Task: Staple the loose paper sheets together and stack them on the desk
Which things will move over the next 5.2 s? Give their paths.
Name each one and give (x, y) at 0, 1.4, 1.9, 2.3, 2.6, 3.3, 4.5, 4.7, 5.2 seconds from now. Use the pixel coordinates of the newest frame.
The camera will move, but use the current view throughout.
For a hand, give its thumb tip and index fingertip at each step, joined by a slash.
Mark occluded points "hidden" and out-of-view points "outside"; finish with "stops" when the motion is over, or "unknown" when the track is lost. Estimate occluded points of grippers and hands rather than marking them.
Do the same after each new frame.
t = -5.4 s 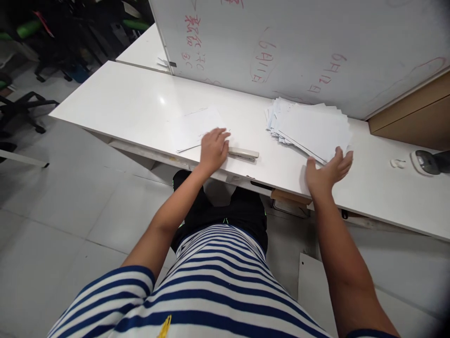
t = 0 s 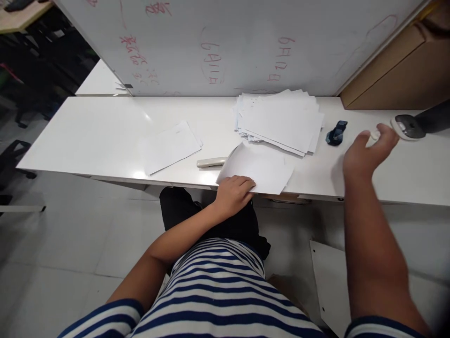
white paper set: (260, 169) (266, 198) (241, 184) (258, 197) (254, 196) (261, 203) (280, 181) (273, 193) (257, 187)
beige stapler: (211, 163) (211, 163) (211, 163) (211, 163) (211, 163) (211, 163) (211, 163) (214, 161) (220, 157)
left hand: (251, 190)/(254, 186) (275, 229)/(268, 187) (210, 168)/(194, 147) (267, 234)/(265, 185) (230, 185)/(224, 164) (253, 214)/(254, 195) (230, 180)/(229, 165) (226, 158)/(227, 148) (236, 147)/(235, 139)
right hand: (363, 137)/(365, 132) (275, 214)/(270, 208) (282, 212)/(275, 207) (269, 209)/(267, 212) (271, 211)/(268, 212) (275, 209)/(273, 202) (290, 201)/(292, 200) (289, 211)/(291, 209) (271, 203)/(275, 203)

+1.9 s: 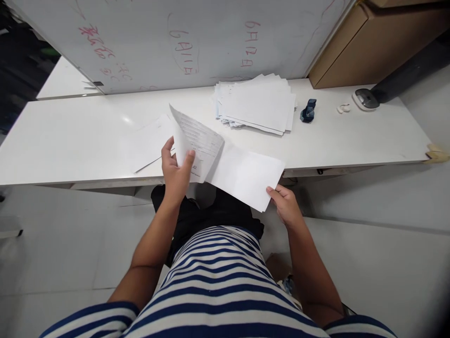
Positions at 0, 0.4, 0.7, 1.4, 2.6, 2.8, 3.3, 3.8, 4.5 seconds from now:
white paper set: (226, 167) (244, 176) (240, 177) (247, 182) (260, 160) (256, 172) (241, 170) (245, 166) (244, 167)
beige stapler: (196, 152) (196, 152) (196, 152) (196, 152) (196, 152) (199, 150) (204, 146) (209, 142) (210, 142)
left hand: (193, 153)/(175, 136) (256, 208)/(248, 163) (216, 169)/(208, 149) (240, 191)/(240, 175) (215, 162)/(212, 149) (208, 142)/(208, 134) (218, 133)/(216, 127) (220, 136)/(219, 128) (219, 136)/(220, 130)
right hand: (267, 186)/(261, 184) (255, 185)/(254, 190) (257, 187)/(255, 190) (261, 185)/(259, 181) (272, 175)/(275, 175) (273, 185)/(276, 184) (257, 181)/(261, 181) (262, 177)/(267, 175) (260, 179)/(264, 178)

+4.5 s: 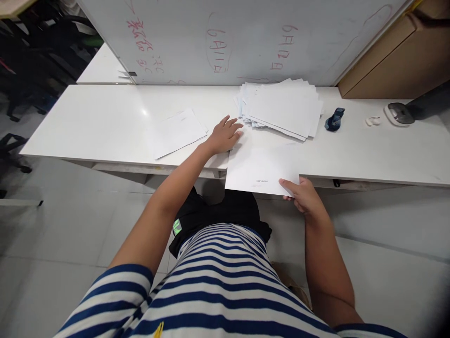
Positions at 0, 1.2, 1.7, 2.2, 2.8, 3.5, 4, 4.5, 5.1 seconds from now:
white paper set: (264, 166) (281, 167) (296, 115) (283, 107) stops
white paper set with printed text: (181, 134) (181, 134) (181, 134) (181, 134) (188, 135) (183, 135) (119, 52) (214, 42) (268, 167)
beige stapler: (230, 139) (220, 147) (219, 148) stops
left hand: (242, 133)/(242, 127) (217, 152)/(213, 138) (215, 154)/(215, 146) (214, 151)/(214, 143) (179, 145)/(173, 137) (168, 145)/(171, 150) unknown
right hand: (278, 181)/(281, 180) (298, 181)/(299, 180) (305, 132)/(308, 130) (293, 123)/(316, 105) (268, 157)/(288, 139) (269, 158)/(286, 143) (251, 158)/(257, 141) (249, 148)/(233, 149) (274, 179)/(272, 174)

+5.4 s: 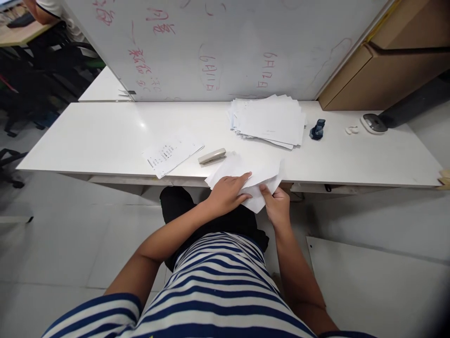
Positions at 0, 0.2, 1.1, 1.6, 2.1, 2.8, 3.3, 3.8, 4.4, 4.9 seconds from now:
white paper set with printed text: (252, 178) (252, 183) (248, 182) (249, 184) (256, 172) (244, 158) (247, 159) (256, 184) stops
left hand: (252, 197)/(252, 174) (236, 175)/(236, 164) (243, 199)/(242, 178) (232, 189)/(232, 178) (229, 167)/(228, 164) (224, 161)/(224, 163) (226, 165)/(230, 160) (217, 150)/(217, 143) (220, 154)/(223, 153) (221, 154)/(222, 146)
right hand: (261, 185)/(259, 185) (262, 185)/(260, 186) (278, 180)/(260, 176) (263, 190)/(262, 185) (277, 182)/(278, 176) (253, 167)/(256, 164) (258, 176)/(258, 175) (270, 192)/(272, 195) (267, 187)/(268, 189) (266, 188)/(268, 192)

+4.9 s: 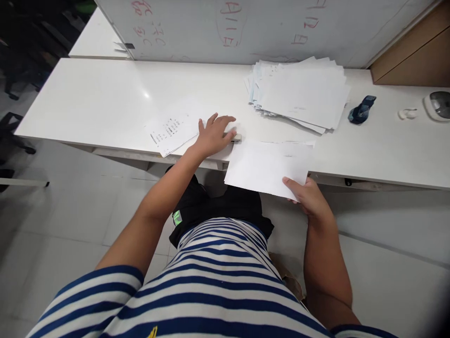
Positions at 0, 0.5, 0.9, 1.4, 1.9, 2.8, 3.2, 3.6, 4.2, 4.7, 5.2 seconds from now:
white paper set with printed text: (269, 168) (274, 166) (282, 173) (293, 157) (304, 89) stops
white paper set with tables and handwriting: (174, 130) (174, 130) (174, 130) (174, 130) (174, 130) (174, 130) (174, 130) (174, 130) (227, 102) (258, 146) hidden
beige stapler: (232, 138) (214, 135) stops
left hand: (234, 131)/(236, 122) (226, 122)/(224, 111) (200, 129)/(186, 118) (200, 130)/(186, 119) (198, 130)/(184, 120) (199, 130)/(185, 119) (200, 130)/(186, 120) (198, 128)/(201, 129) (246, 144)/(251, 136) (235, 137)/(218, 108) (204, 120)/(212, 117)
right hand: (283, 176)/(284, 180) (290, 177)/(291, 180) (298, 183)/(301, 179) (304, 171)/(308, 167) (324, 108)/(378, 81) (262, 220)/(260, 211) (262, 224)/(260, 224) (258, 216)/(253, 211) (324, 174)/(302, 157) (278, 163)/(276, 153) unknown

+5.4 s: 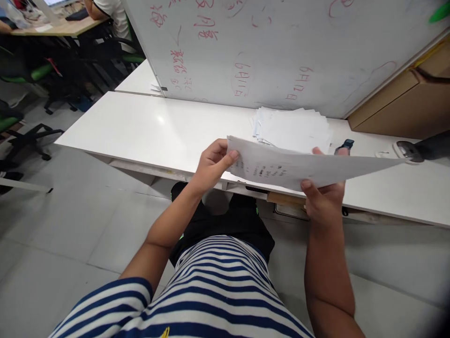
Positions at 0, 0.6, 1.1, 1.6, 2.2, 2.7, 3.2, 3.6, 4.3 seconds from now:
white paper set with tables and handwriting: (292, 169) (272, 161) (251, 161) (248, 170) (254, 185) (255, 179) (255, 180) (250, 171) (261, 192)
left hand: (236, 154)/(237, 152) (236, 160)/(230, 159) (228, 165)/(229, 160) (228, 168)/(227, 161) (260, 217)/(255, 184) (236, 173)/(236, 168) (259, 209)/(260, 188) (229, 170)/(216, 180) (246, 199)/(246, 187)
right hand: (301, 178)/(332, 152) (290, 172)/(289, 168) (268, 172)/(268, 170) (267, 183)/(265, 182) (258, 197)/(259, 195) (268, 199)/(263, 195) (260, 196)/(259, 202) (268, 196)/(266, 200) (277, 193)/(266, 187)

